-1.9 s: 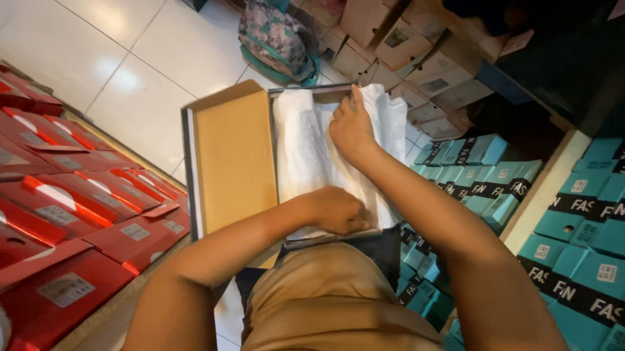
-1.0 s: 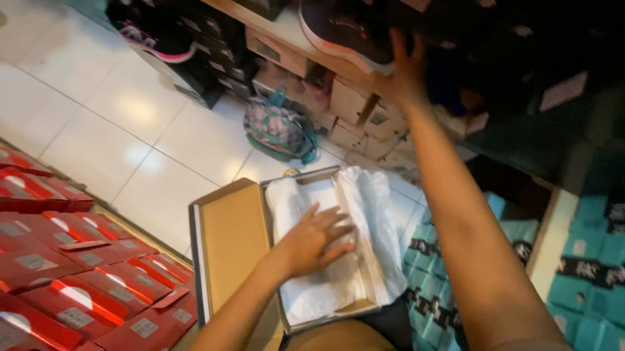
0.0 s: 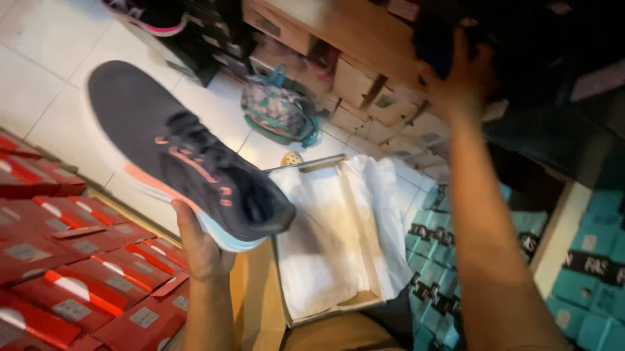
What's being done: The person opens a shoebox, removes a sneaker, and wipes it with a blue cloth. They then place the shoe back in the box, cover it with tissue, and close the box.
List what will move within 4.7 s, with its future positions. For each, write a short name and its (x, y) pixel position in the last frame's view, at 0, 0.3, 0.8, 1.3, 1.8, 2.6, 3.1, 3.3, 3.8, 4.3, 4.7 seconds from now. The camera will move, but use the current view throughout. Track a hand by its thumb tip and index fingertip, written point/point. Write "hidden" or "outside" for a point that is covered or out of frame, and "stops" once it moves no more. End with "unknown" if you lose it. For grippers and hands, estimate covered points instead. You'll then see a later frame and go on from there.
dark gray sneaker with white sole: (186, 156) (236, 166) (298, 169) (277, 196) (288, 203) (328, 237) (285, 171) (282, 166) (274, 167) (265, 153) (251, 161)
blue cloth: (439, 51) (436, 54) (298, 182) (296, 194) (309, 183) (367, 126) (308, 145) (288, 207) (281, 131) (288, 208) (273, 179)
left hand: (182, 209)/(208, 172) (210, 210)/(235, 187) (282, 247)/(276, 204) (269, 259)/(262, 218) (281, 270)/(266, 219) (293, 247)/(332, 235) (284, 237)/(290, 223) (261, 234)/(267, 225) (254, 225)/(268, 214) (269, 219)/(265, 213) (258, 229)/(271, 222)
right hand: (417, 66)/(457, 27) (427, 54)/(452, 40) (289, 235)/(279, 210) (282, 256)/(290, 235) (318, 264)/(301, 237) (369, 167)/(376, 129) (323, 219)/(322, 185) (302, 262)/(299, 229) (302, 202)/(284, 173) (305, 251)/(309, 218) (291, 222)/(284, 180)

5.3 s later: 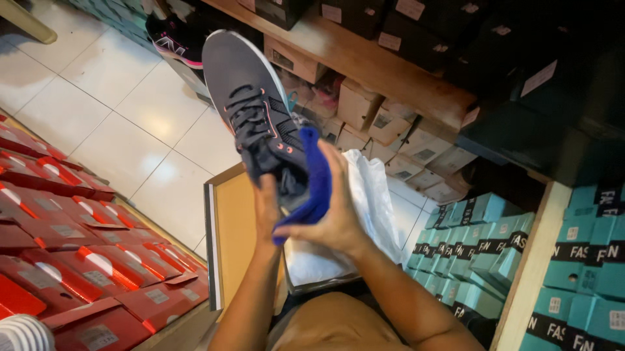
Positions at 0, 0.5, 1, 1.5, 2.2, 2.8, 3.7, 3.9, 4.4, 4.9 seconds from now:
dark gray sneaker with white sole: (259, 122) (246, 165) (258, 148) (285, 188) (313, 211) (321, 183) (332, 202) (321, 207) (324, 208) (317, 200)
blue cloth: (312, 185) (351, 202) (334, 198) (289, 164) (314, 159) (327, 189) (295, 163) (287, 156) (314, 161) (293, 186)
left hand: (277, 174)/(262, 155) (212, 205)/(226, 170) (292, 173)/(197, 150) (252, 172)/(251, 154) (282, 192)/(277, 156) (316, 171)/(296, 144) (298, 184)/(330, 177) (287, 187)/(309, 181) (321, 223)/(298, 156) (304, 219)/(282, 162)
right hand: (280, 237)/(326, 148) (323, 195)/(313, 181) (331, 204)/(336, 190) (280, 167)/(270, 110) (285, 169)/(288, 110) (322, 204)/(324, 159) unknown

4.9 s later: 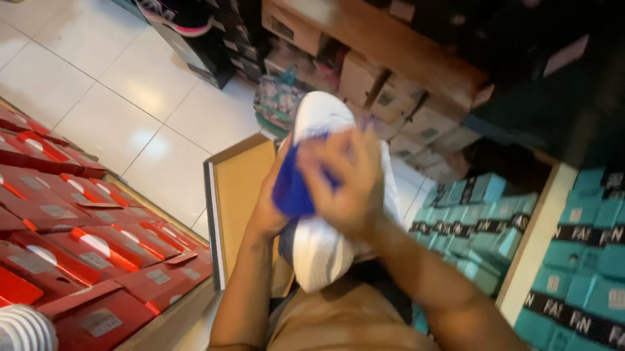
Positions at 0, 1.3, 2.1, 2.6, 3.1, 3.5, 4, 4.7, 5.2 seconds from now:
dark gray sneaker with white sole: (320, 190) (265, 156) (237, 145) (226, 159) (254, 169) (322, 205) (257, 171) (297, 173) (311, 185)
blue cloth: (303, 180) (271, 165) (287, 198) (302, 223) (324, 221) (347, 105) (295, 214) (358, 147) (353, 185)
left hand: (308, 210)/(284, 149) (260, 164)/(222, 131) (244, 172)/(197, 147) (187, 167)/(152, 152) (225, 182)/(201, 148) (303, 210)/(282, 164) (239, 180)/(218, 153) (294, 178)/(264, 141) (265, 160)/(286, 141)
right hand: (300, 164)/(304, 161) (295, 187)/(289, 179) (301, 208)/(294, 159) (321, 241)/(303, 208) (343, 220)/(328, 174) (363, 98)/(369, 57) (313, 239)/(291, 218) (363, 178)/(374, 121) (332, 190)/(327, 168)

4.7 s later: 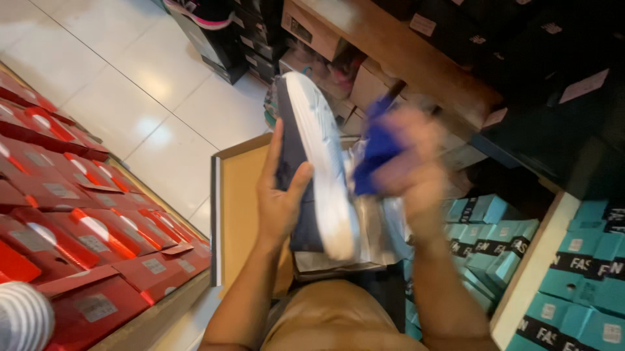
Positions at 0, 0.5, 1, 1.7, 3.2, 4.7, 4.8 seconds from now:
dark gray sneaker with white sole: (312, 166) (321, 181) (334, 240) (335, 234) (347, 205) (276, 156) (273, 153)
blue cloth: (379, 146) (364, 184) (427, 182) (361, 152) (399, 122) (342, 192) (349, 193)
left hand: (310, 170)/(283, 131) (278, 151)/(300, 134) (298, 182)/(340, 183) (301, 194)/(334, 194) (326, 187)/(340, 148) (236, 188)/(230, 156) (235, 173)/(243, 131)
right hand: (382, 177)/(397, 122) (343, 187)/(339, 165) (421, 199)/(453, 155) (364, 154)/(359, 154) (434, 65)/(400, 77) (307, 221)/(341, 160) (316, 225)/(343, 167)

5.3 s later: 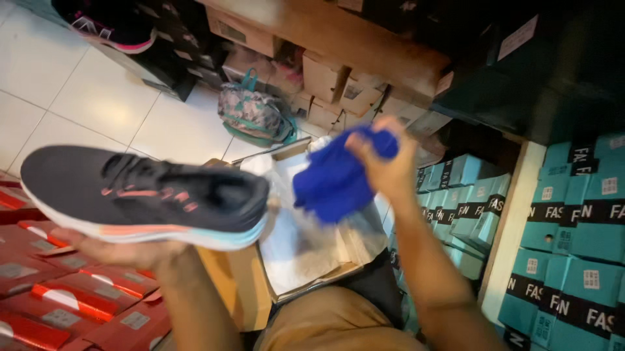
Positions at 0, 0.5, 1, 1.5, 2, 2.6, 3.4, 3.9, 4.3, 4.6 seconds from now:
dark gray sneaker with white sole: (146, 197) (167, 201) (199, 172) (311, 183) (302, 191) (310, 202) (302, 209) (309, 207) stops
blue cloth: (340, 175) (385, 55) (365, 100) stops
white tissue paper: (317, 229) (317, 229) (317, 229) (317, 229) (262, 202) (271, 208) (292, 219) (292, 219) (355, 202) (373, 195)
left hand: (105, 239)/(63, 222) (82, 230)/(81, 182) (138, 216)/(171, 166) (296, 269)/(250, 245) (308, 261)/(301, 232) (311, 263)/(311, 244) (290, 248)/(289, 226) (266, 227)/(252, 198) stops
right hand: (352, 143)/(374, 141) (379, 63)/(394, 32) (338, 242)/(324, 169) (371, 149)/(353, 116) (295, 192)/(296, 123) (290, 207)/(300, 143) (283, 198)/(294, 156) (308, 200)/(309, 169) (375, 191)/(380, 195) (413, 186)/(415, 179)

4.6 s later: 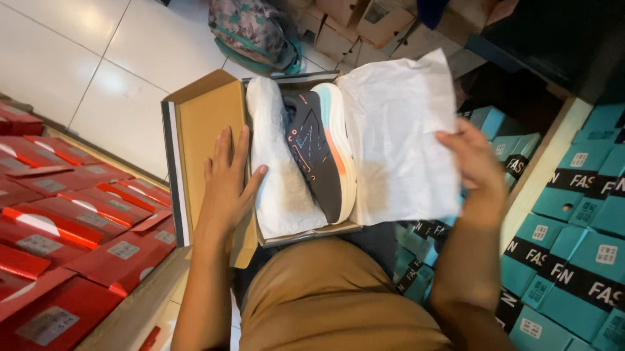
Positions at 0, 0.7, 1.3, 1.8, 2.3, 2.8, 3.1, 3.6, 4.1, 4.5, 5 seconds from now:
cardboard shoebox with hinged lid: (254, 164) (254, 164) (254, 164) (254, 164) (247, 162) (268, 127) (323, 124) (329, 131) stops
white tissue paper: (391, 144) (301, 152) (298, 156) (295, 154) (296, 149) (317, 135) (330, 160) (327, 170) (330, 166) (331, 174) (330, 173)
left hand: (267, 173)/(248, 133) (262, 106)/(240, 80) (241, 78)/(231, 56) (326, 178)/(299, 133) (335, 207)/(318, 166) (311, 191)/(310, 150) (319, 168)/(320, 144) (266, 143)/(272, 129) (310, 164)/(303, 129) (311, 152)/(300, 130) (316, 156)/(301, 124)
right hand: (438, 139)/(441, 131) (256, 228)/(258, 213) (295, 231)/(285, 183) (340, 99)/(322, 95) (337, 79)/(333, 78) (394, 103)/(392, 99) (419, 192)/(415, 202) (397, 166)/(394, 150) (353, 163)/(369, 129) (352, 172)/(374, 141) (360, 153)/(381, 150)

